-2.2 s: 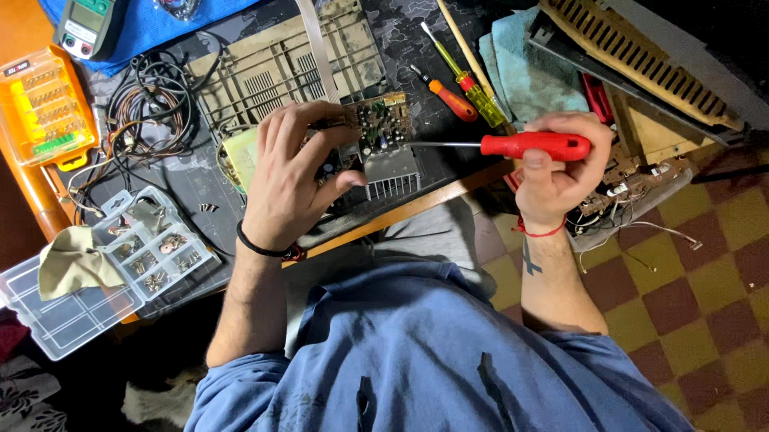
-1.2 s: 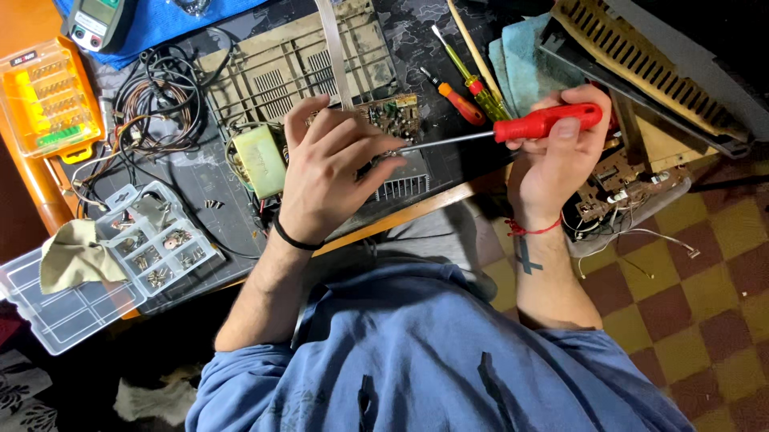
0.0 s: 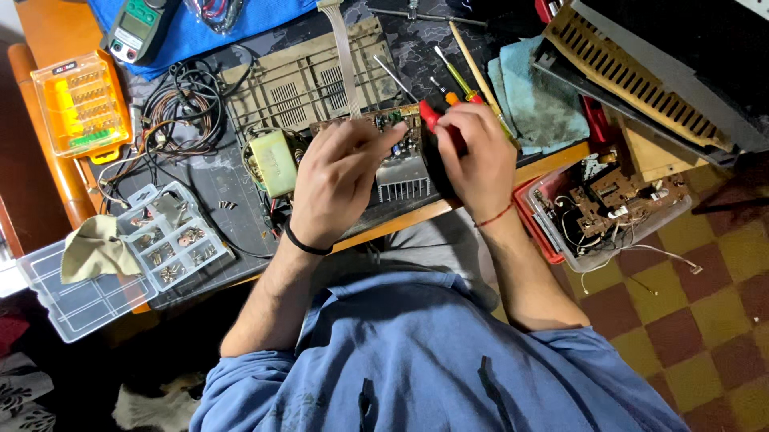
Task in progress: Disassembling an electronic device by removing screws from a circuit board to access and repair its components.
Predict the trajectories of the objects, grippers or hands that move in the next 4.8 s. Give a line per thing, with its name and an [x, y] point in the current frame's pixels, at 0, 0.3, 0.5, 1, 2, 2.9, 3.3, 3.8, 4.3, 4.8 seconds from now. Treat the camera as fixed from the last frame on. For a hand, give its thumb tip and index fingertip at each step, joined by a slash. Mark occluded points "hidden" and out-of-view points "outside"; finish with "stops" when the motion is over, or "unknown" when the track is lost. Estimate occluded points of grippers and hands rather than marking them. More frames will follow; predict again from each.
left hand: [382, 149]/[405, 126] [395, 162]/[411, 124] [396, 170]/[407, 133] [411, 218]/[392, 118] [403, 224]/[376, 107] [409, 200]/[378, 108] stops
right hand: [439, 124]/[441, 123] [405, 171]/[399, 171] [401, 171]/[394, 172] [410, 160]/[412, 155] [432, 138]/[433, 135] [416, 144]/[417, 146] [412, 146]/[412, 146] [406, 141]/[423, 147] [406, 140]/[426, 145] [413, 150]/[427, 146]

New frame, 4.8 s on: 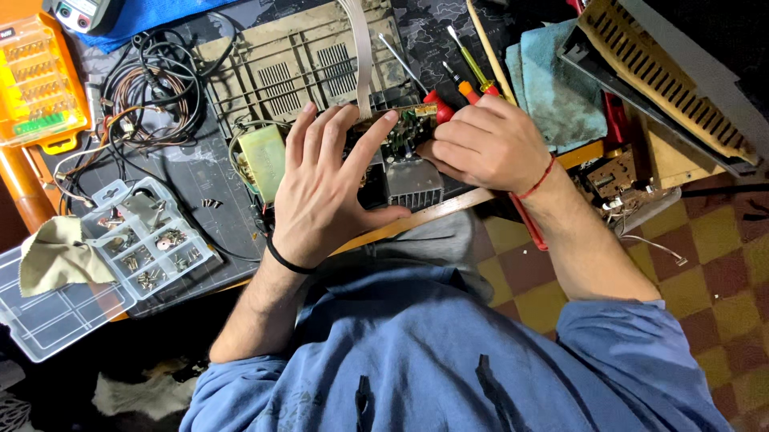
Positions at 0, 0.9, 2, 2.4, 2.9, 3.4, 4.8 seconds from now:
large red-handled screwdriver: [436, 102] [436, 102] [436, 102] [438, 106] [544, 108] [510, 125] [445, 95]
right hand: [427, 155]/[439, 147] [439, 136]/[428, 151] [466, 120]/[474, 113] [448, 135]/[469, 123] [575, 117]/[589, 94] [532, 154]/[536, 89] [444, 115]/[462, 46]

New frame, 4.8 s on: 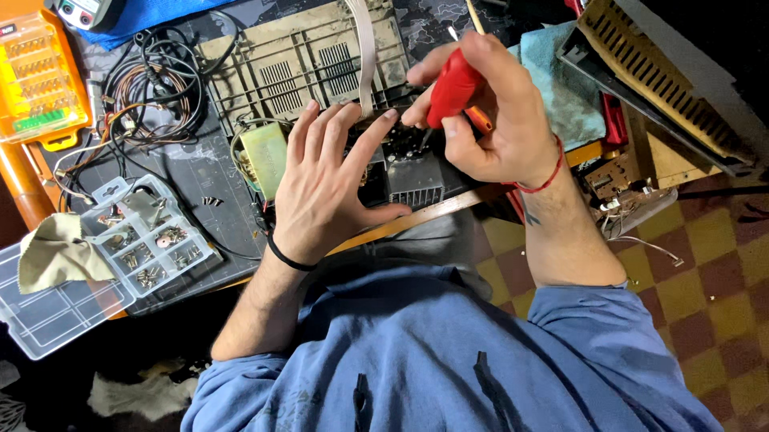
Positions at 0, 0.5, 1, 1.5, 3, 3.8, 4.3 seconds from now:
large red-handled screwdriver: [448, 94] [455, 90] [502, 81] [524, 111] [539, 67] [491, 124] [455, 132]
left hand: [417, 211]/[390, 112] [419, 212]/[390, 112] [418, 213]/[391, 112] [420, 214]/[396, 117] [399, 217]/[369, 115] [312, 145]/[310, 144] [266, 177]/[279, 175]
right hand: [447, 113]/[467, 44] [423, 122]/[469, 35] [477, 97]/[562, 21] [508, 126]/[612, 71] [517, 70]/[634, 16] [467, 123]/[478, 118] [475, 117]/[446, 114]

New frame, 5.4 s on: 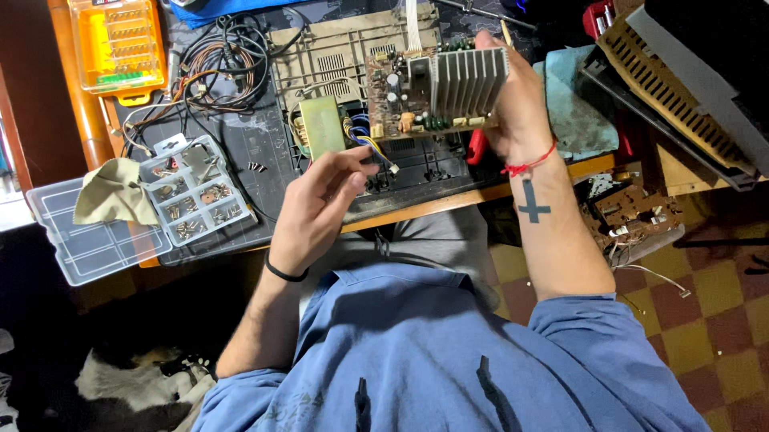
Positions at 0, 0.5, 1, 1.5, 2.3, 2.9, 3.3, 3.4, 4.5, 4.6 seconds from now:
circuit board with heatsink and ribbon cable: [433, 91] [430, 83] [383, 123] [347, 149] [321, 149] [312, 156] [304, 145] [303, 142] [312, 151] [312, 144]
left hand: [359, 177]/[364, 178] [367, 167]/[370, 172] [329, 179]/[336, 169] [284, 159]/[289, 164] [229, 132]/[245, 132] [277, 157]/[278, 153] [277, 169]/[294, 163] [284, 173]/[287, 166] [259, 204]/[250, 149] [321, 220]/[251, 154]
right hand: [480, 40]/[475, 50] [487, 27]/[472, 27] [449, 111]/[442, 121] [372, 187]/[394, 173] [321, 202]/[343, 198] [341, 217]/[376, 228] [319, 169]/[278, 169] [300, 168]/[284, 159] [346, 198]/[341, 194] [348, 188]/[349, 184]

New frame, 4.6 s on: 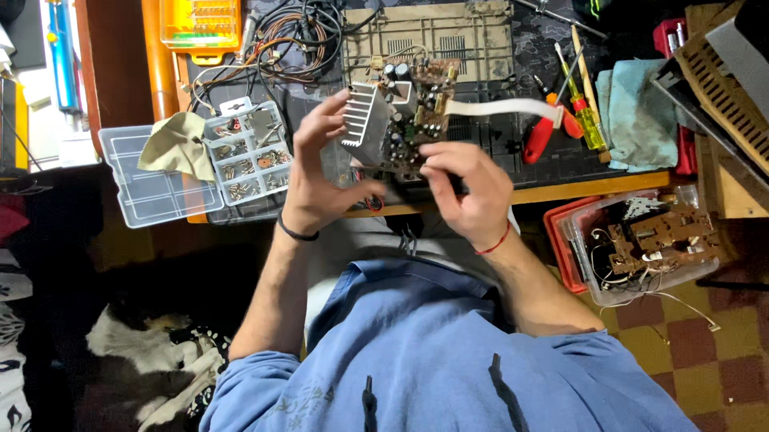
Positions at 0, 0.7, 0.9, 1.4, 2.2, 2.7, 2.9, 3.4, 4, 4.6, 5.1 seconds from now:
circuit board with heatsink and ribbon cable: [399, 115] [394, 115] [389, 115] [382, 111] [384, 107] [385, 109] [386, 108] [384, 109] [391, 111] [384, 111] [378, 110]
left hand: [389, 193]/[337, 118] [373, 158]/[325, 114] [370, 158]/[318, 111] [367, 166]/[307, 105] [340, 141]/[320, 101] [356, 147]/[324, 98] [354, 145]/[325, 98] [357, 146]/[338, 100] [367, 146]/[356, 106] [360, 142]/[346, 102] [355, 142]/[338, 98]
right hand: [421, 165]/[423, 161] [412, 160]/[412, 155] [408, 159]/[408, 154] [411, 154]/[412, 151] [418, 150]/[422, 146] [419, 149]/[421, 147] [416, 145]/[415, 140] [390, 125]/[392, 124] [394, 135]/[400, 134] [390, 125]/[397, 131] [383, 120]/[390, 123]

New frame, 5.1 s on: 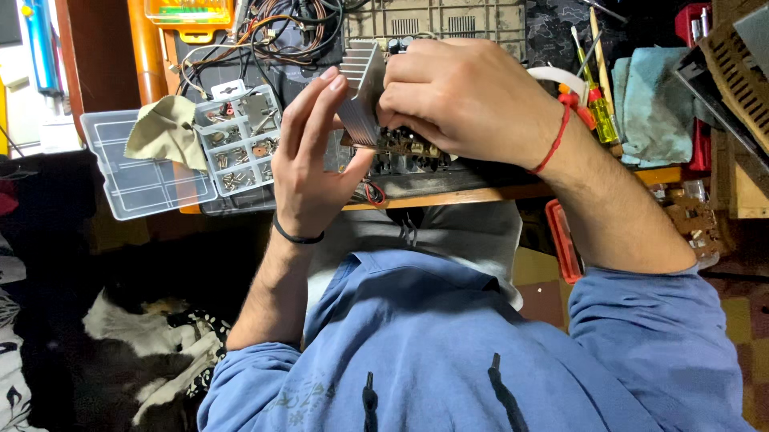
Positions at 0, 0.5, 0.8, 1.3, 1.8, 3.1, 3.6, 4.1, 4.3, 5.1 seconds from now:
circuit board with heatsink and ribbon cable: [383, 98] [385, 96] [384, 96] [388, 94] [396, 94] [405, 96] [411, 93] stops
left hand: [358, 133]/[340, 86] [359, 133]/[344, 88] [361, 133]/[342, 88] [355, 133]/[337, 85] [367, 135]/[348, 95] [373, 143]/[347, 112] [382, 139]/[359, 110] stops
right hand: [389, 110]/[396, 113] [396, 113]/[403, 113] [403, 118]/[403, 114] [400, 111]/[403, 105] [410, 104]/[415, 108] [400, 148]/[414, 131] [418, 135]/[422, 131] [417, 144]/[414, 136] [416, 144]/[416, 137] [407, 156]/[408, 145]

